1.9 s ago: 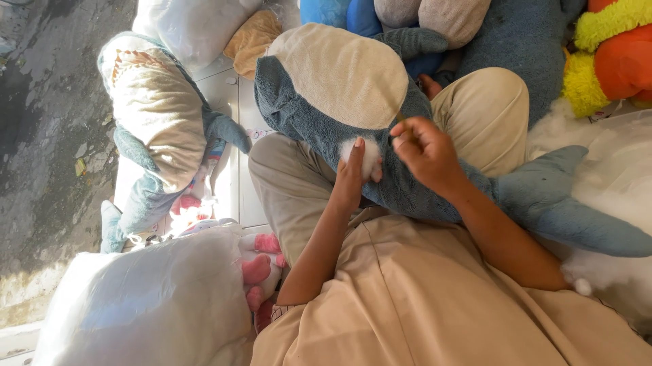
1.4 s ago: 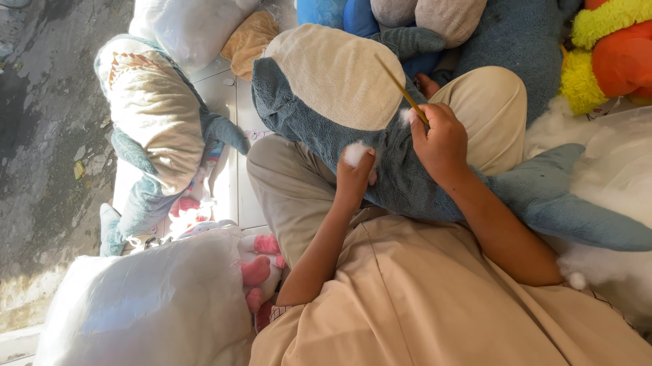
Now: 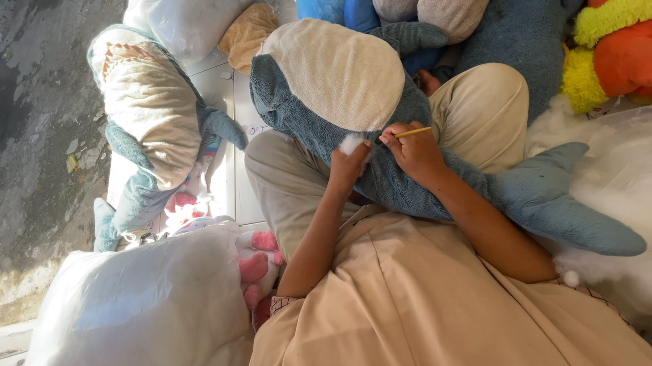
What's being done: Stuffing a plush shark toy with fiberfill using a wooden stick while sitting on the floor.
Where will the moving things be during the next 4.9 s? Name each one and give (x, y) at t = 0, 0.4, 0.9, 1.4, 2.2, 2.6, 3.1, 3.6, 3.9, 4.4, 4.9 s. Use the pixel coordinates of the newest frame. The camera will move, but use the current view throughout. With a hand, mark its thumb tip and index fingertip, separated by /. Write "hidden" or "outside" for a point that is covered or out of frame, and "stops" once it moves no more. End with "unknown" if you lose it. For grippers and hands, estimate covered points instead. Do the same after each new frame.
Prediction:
thin wooden stick: (405, 133) (435, 134) (410, 137) (424, 128) (434, 113) (374, 129) (426, 81) (369, 132) (387, 114) (438, 123) (418, 133)
left hand: (368, 142)/(366, 156) (368, 142)/(365, 159) (366, 143)/(365, 158) (367, 144)/(365, 159) (365, 139)/(368, 154) (363, 139)/(380, 158) (370, 143)/(374, 159) stops
right hand: (381, 136)/(386, 139) (406, 123)/(402, 133) (379, 137)/(382, 142) (396, 127)/(397, 138) (407, 123)/(398, 141) (369, 156)/(373, 145) (410, 108)/(415, 108) (397, 148)/(383, 121) (392, 134)/(391, 117) (393, 125)/(400, 135) (382, 133)/(389, 134)

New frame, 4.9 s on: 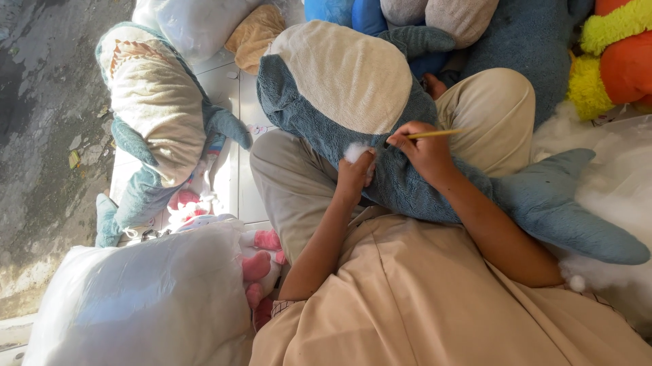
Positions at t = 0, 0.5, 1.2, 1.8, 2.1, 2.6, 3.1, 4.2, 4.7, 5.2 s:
thin wooden stick: (423, 135) (423, 127) (462, 112) (400, 102) (391, 101) (371, 124) (416, 79) (421, 138) (404, 139) (399, 146)
wad of white fiberfill: (357, 154) (357, 153) (363, 153) (364, 150) (373, 144) (363, 140) (359, 142) (360, 145) stops
left hand: (373, 149)/(375, 164) (374, 149)/(374, 164) (360, 134)/(380, 152) (376, 147)/(377, 154) (385, 139)/(372, 137) (378, 141)/(375, 146) (375, 138)/(374, 150) (373, 145)/(369, 154) stops
right hand: (387, 134)/(394, 136) (393, 131)/(396, 133) (429, 117)/(417, 130) (401, 129)/(404, 131) (403, 120)/(406, 119) (390, 139)/(387, 129) (414, 107)/(405, 111) (391, 139)/(395, 135) (380, 145)/(382, 144) (381, 148)/(384, 149)

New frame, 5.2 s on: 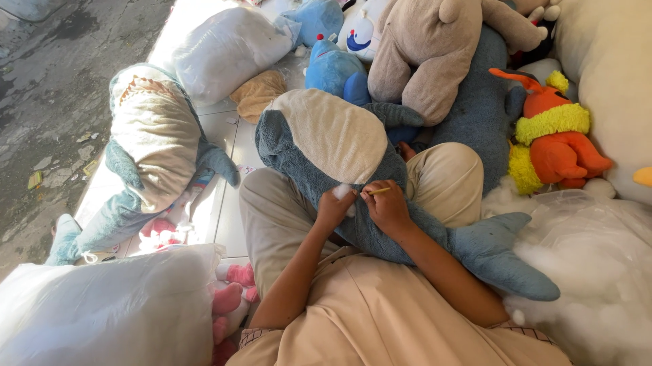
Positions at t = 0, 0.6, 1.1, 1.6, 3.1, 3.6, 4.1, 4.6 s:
thin wooden stick: (377, 191) (375, 159) (387, 143) (411, 126) (361, 167) (428, 145) (385, 180) (398, 174)
left hand: (354, 193)/(347, 200) (339, 165)/(351, 178) (361, 184)/(361, 189) (362, 187)/(357, 191) (357, 187)/(355, 198) stops
right hand: (362, 192)/(365, 193) (366, 183)/(369, 171) (383, 165)/(383, 164) (400, 147)/(401, 145) (376, 184)/(374, 164) (410, 155)/(398, 152) (359, 186)/(362, 184) (372, 176)/(374, 181)

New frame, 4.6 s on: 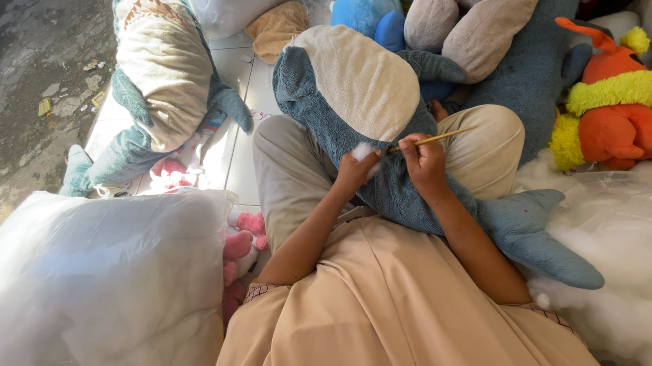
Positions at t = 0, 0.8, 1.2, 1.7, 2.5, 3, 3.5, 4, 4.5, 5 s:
thin wooden stick: (430, 139) (449, 145) (391, 130) (427, 91) (405, 116) (451, 84) (417, 133) (425, 138) (454, 111) (373, 142)
left hand: (377, 152)/(374, 164) (378, 150)/(374, 163) (375, 135)/(377, 159) (385, 148)/(375, 159) (385, 148)/(380, 158) (382, 150)/(378, 161) stops
right hand: (401, 138)/(401, 144) (418, 134)/(411, 139) (389, 149)/(386, 143) (422, 113)/(429, 122) (418, 148)/(409, 129) (442, 116)/(426, 117) (395, 137)/(393, 136) (400, 139)/(398, 142) (433, 123)/(423, 129) (371, 168)/(382, 163)

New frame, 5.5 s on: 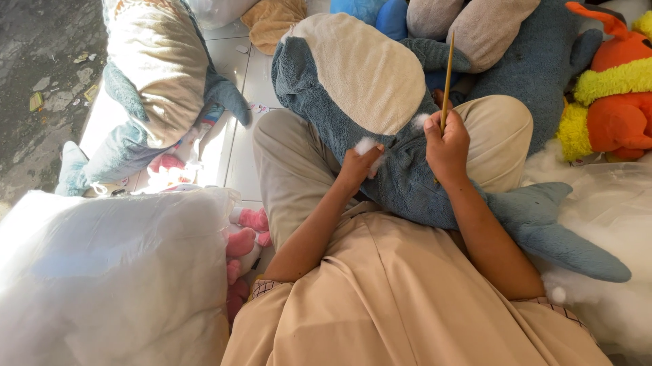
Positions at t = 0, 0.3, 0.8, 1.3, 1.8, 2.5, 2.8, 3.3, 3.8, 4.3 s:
thin wooden stick: (446, 100) (389, 115) (414, 105) (409, 106) (442, 87) (425, 132) (398, 168) (424, 140) (419, 143) (452, 115)
left hand: (383, 146)/(382, 158) (384, 144)/(380, 158) (383, 144)/(377, 156) (382, 144)/(378, 156) (380, 146)/(376, 159) (380, 147)/(375, 160) (381, 146)/(378, 157) (380, 146)/(376, 160) (381, 146)/(378, 161) (375, 131)/(387, 143)
right hand: (433, 121)/(433, 123) (399, 143)/(399, 140) (414, 138)/(411, 126) (407, 131)/(406, 124) (433, 115)/(424, 113) (406, 134)/(407, 136) (385, 153)/(383, 148) (400, 140)/(401, 140) (390, 146)/(395, 148) (432, 138)/(428, 140)

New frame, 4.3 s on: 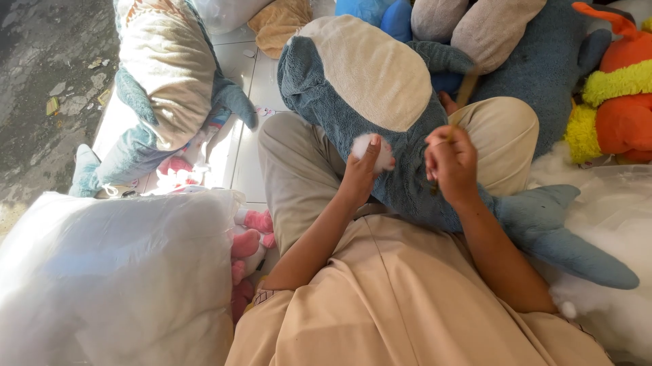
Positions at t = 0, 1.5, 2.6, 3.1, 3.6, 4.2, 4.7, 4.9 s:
thin wooden stick: (454, 117) (382, 127) (406, 112) (433, 100) (426, 127) (432, 136) (475, 124) (411, 129)
left hand: (378, 133)/(389, 145) (386, 143)/(383, 149) (387, 139)/(384, 149) (387, 140)/(383, 148) (388, 141)/(382, 149) (386, 142)/(382, 148) (380, 138)/(378, 152) (372, 135)/(387, 139)
right hand: (435, 139)/(431, 141) (394, 143)/(395, 122) (415, 140)/(412, 122) (427, 116)/(420, 119) (401, 131)/(397, 131) (408, 134)/(404, 133) (455, 121)/(443, 137) (398, 146)/(403, 143)

